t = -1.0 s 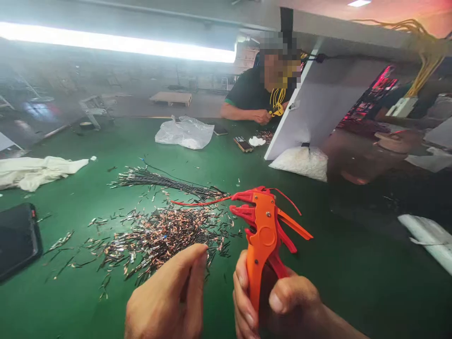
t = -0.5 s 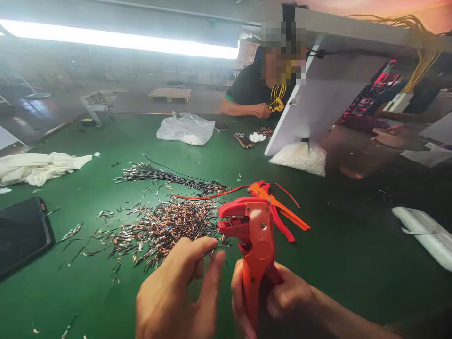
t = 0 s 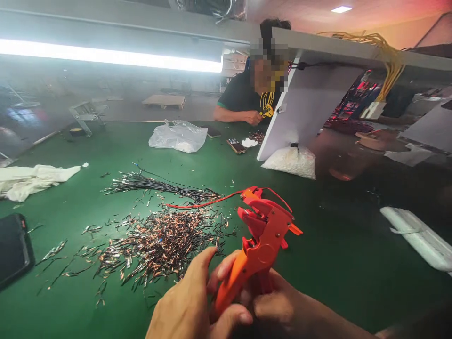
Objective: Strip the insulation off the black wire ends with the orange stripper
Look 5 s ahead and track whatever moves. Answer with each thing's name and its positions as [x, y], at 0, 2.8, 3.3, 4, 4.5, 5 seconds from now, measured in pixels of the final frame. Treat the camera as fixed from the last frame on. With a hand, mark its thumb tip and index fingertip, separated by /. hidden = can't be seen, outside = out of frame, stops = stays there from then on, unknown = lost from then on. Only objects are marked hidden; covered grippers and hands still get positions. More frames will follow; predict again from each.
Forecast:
orange and red wire stripper: [264, 247] hidden hidden [245, 242] [215, 263] [215, 263]
thin black wire: hidden [182, 259] [180, 252] hidden hidden [216, 270]

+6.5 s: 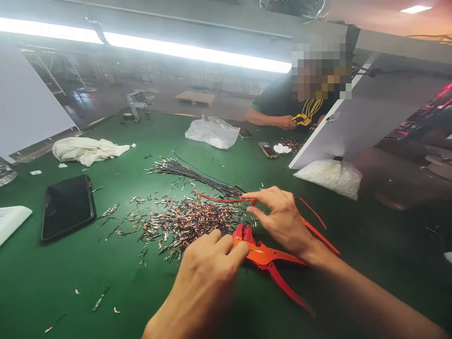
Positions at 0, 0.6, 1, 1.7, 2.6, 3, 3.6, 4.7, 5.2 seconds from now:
orange and red wire stripper: [262, 256] [262, 256] [262, 256] [260, 258] [276, 234] [277, 233] [272, 239] [283, 238] [274, 275]
thin black wire: [248, 249] [250, 246] [235, 241] [200, 223] [212, 228] [257, 263] [263, 277] [158, 202] [156, 211]
left hand: [227, 248]/[238, 263] [242, 246]/[245, 243] [245, 238]/[252, 253] [216, 213]/[212, 229] [228, 220]/[224, 242] [280, 271]/[276, 291] [285, 294]/[273, 316] [200, 205]/[200, 214] [206, 204]/[205, 216]
right hand: [251, 205]/[245, 205] [260, 230]/[258, 248] [249, 252]/[244, 264] [257, 287]/[260, 240] [279, 281]/[258, 236] [259, 255]/[250, 243] [257, 266]/[262, 278] [288, 302]/[259, 258] [270, 282]/[238, 295]

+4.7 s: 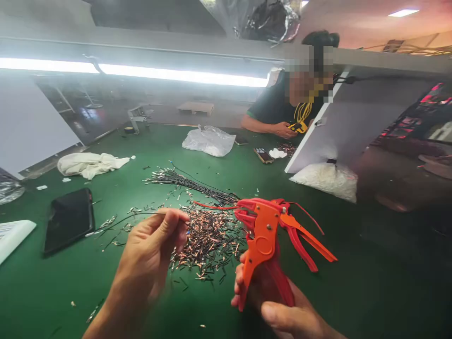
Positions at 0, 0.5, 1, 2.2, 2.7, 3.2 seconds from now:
orange and red wire stripper: [264, 244] [261, 282] [256, 268] [261, 283] [263, 283] [260, 280]
thin black wire: [145, 213] [143, 222] [169, 297] outside outside [224, 338]
left hand: [184, 215]/[187, 223] [189, 213]/[191, 225] [204, 253]/[215, 254] [242, 286]/[249, 281] [245, 293]/[253, 293] [244, 286]/[248, 291]
right hand: [271, 310]/[247, 265] [259, 290]/[229, 304] outside/[233, 308] outside/[219, 308] outside/[241, 332] [260, 332]/[238, 333]

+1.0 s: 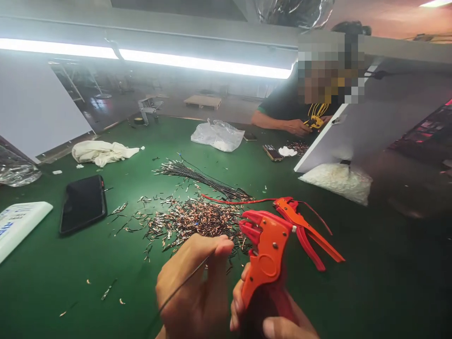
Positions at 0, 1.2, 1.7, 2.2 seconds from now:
orange and red wire stripper: [268, 261] [271, 276] [272, 276] [268, 273]
thin black wire: [185, 282] [248, 330] [241, 329] [238, 324]
left hand: [217, 243]/[229, 245] [254, 278]/[261, 273] [258, 284]/[265, 285] [257, 278]/[260, 282]
right hand: [269, 334]/[242, 298] outside/[228, 297] [278, 330]/[252, 321] [273, 322]/[248, 321]

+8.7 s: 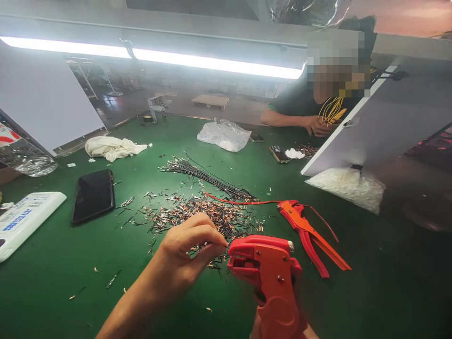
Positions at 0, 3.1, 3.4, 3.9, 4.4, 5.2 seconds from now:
orange and red wire stripper: hidden [293, 245] [264, 260] [254, 267] stops
left hand: [222, 243]/[227, 254] [213, 230]/[220, 235] [213, 229]/[216, 243] [247, 266]/[256, 283] [245, 278]/[254, 294] [240, 289]/[252, 305]

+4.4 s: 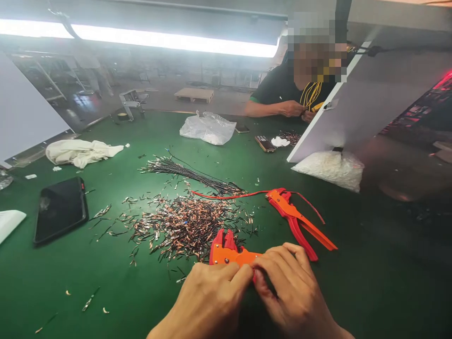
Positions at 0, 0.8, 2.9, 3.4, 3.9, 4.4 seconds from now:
left hand: [236, 277]/[245, 292] [231, 290]/[244, 305] unknown
right hand: [263, 267]/[254, 272] [284, 254]/[274, 260] [29, 231]/[81, 199] [23, 231]/[80, 200] [90, 222]/[110, 210] [246, 226]/[236, 239]

